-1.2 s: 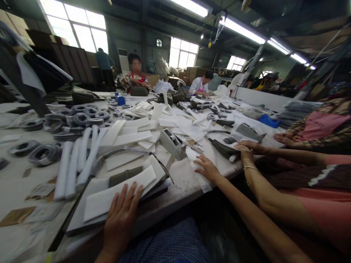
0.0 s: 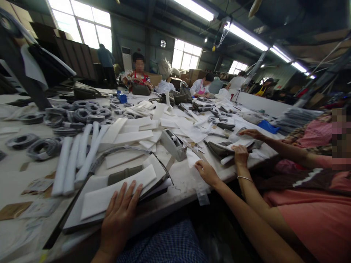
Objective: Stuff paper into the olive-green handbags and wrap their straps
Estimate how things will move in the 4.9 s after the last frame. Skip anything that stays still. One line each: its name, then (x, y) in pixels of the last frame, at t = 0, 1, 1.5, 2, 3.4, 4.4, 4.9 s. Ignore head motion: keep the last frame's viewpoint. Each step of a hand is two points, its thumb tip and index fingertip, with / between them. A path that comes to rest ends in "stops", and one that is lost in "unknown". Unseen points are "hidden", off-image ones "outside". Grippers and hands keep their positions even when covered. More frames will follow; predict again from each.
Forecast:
thin white wrapping paper strip: (195, 164) (176, 198) (164, 219) hidden hidden (147, 147) (146, 170)
left hand: (132, 203)/(141, 187) (132, 202)/(138, 185) (124, 197)/(117, 180) (128, 203)/(139, 188) (126, 202)/(137, 185) (124, 210)/(138, 195) (125, 209)/(138, 194)
right hand: (197, 164)/(196, 165) (180, 187)/(178, 187) (150, 211)/(150, 186) (160, 161)/(159, 159) (187, 159)/(183, 159) (142, 161)/(143, 149) (144, 166)/(142, 162)

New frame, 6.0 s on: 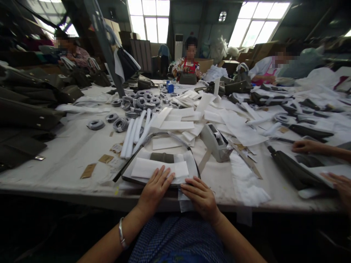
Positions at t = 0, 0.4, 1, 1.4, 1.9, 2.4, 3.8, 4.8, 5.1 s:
thin white wrapping paper strip: (182, 174) (180, 172) (181, 171) (181, 168) (180, 172) (181, 172) (183, 209) (183, 177) (184, 178)
left hand: (165, 184)/(174, 174) (178, 189)/(181, 173) (175, 186)/(182, 175) (180, 186)/(182, 176) (179, 186)/(183, 177) (178, 187)/(183, 178) (176, 186)/(183, 177) (175, 186)/(180, 180) (176, 187)/(182, 181)
right hand: (191, 195)/(181, 191) (189, 196)/(180, 192) (190, 186)/(183, 177) (190, 188)/(183, 180) (172, 163)/(172, 155) (180, 166)/(177, 165) (190, 222)/(179, 222) (180, 174)/(182, 174) (180, 173)/(182, 173)

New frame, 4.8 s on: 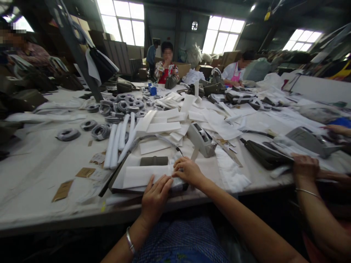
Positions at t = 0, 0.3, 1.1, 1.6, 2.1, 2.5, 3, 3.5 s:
small piece of clear tape: hidden hidden hidden (215, 135) (218, 152) (222, 149) (182, 177) (172, 175)

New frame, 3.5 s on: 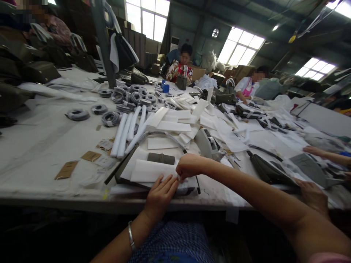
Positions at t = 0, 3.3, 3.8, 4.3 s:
olive-green handbag with white foam padding: (156, 170) (167, 171) (169, 171) (168, 165)
thin white wrapping paper strip: (180, 178) (190, 164) stops
left hand: (174, 189)/(179, 182) (155, 189)/(163, 177) (154, 186)/(160, 176) (151, 188)/(156, 174)

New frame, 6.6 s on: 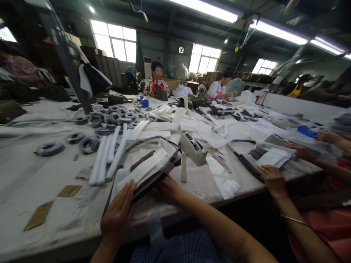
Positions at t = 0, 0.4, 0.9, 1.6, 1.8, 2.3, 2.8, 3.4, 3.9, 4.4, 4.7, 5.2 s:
olive-green handbag with white foam padding: (147, 172) (147, 170) (159, 187) (169, 188) stops
thin white wrapping paper strip: (156, 223) (156, 227) (155, 242) (147, 174) (146, 166) (141, 160) (149, 201) (149, 195) (150, 195) (148, 198) (150, 199) (154, 232)
left hand: (134, 198)/(134, 185) (135, 198)/(138, 186) (148, 211)/(159, 201) (154, 218)/(166, 207) (154, 217)/(164, 203) (156, 216)/(165, 202) (152, 218)/(154, 209) (148, 217)/(152, 204) (146, 219)/(155, 205) (147, 219)/(154, 206) stops
right hand: (151, 191)/(150, 182) (169, 173)/(167, 176) (168, 171)/(164, 171) (143, 162)/(148, 165) (142, 160)/(147, 162) (138, 158)/(140, 157) (154, 206)/(142, 209) (155, 231)/(146, 230) (148, 182)/(146, 178) (158, 205)/(150, 197) (172, 237)/(159, 236) (161, 238)/(157, 242)

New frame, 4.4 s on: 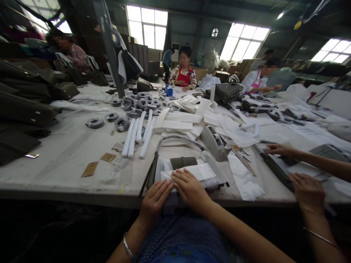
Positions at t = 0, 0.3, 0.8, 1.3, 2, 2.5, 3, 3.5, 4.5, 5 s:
thin white wrapping paper strip: (167, 178) (169, 179) (170, 206) (171, 193) (168, 179) (169, 212) (170, 216) (171, 188) (170, 178) (169, 178)
right hand: (176, 185)/(170, 177) (185, 215)/(175, 210) (175, 212)/(171, 214) (175, 192)/(174, 183) (183, 204)/(173, 202) (172, 215)/(168, 214) (178, 228)/(166, 228) (179, 192)/(170, 193) (165, 172)/(167, 171) (223, 138)/(223, 139)

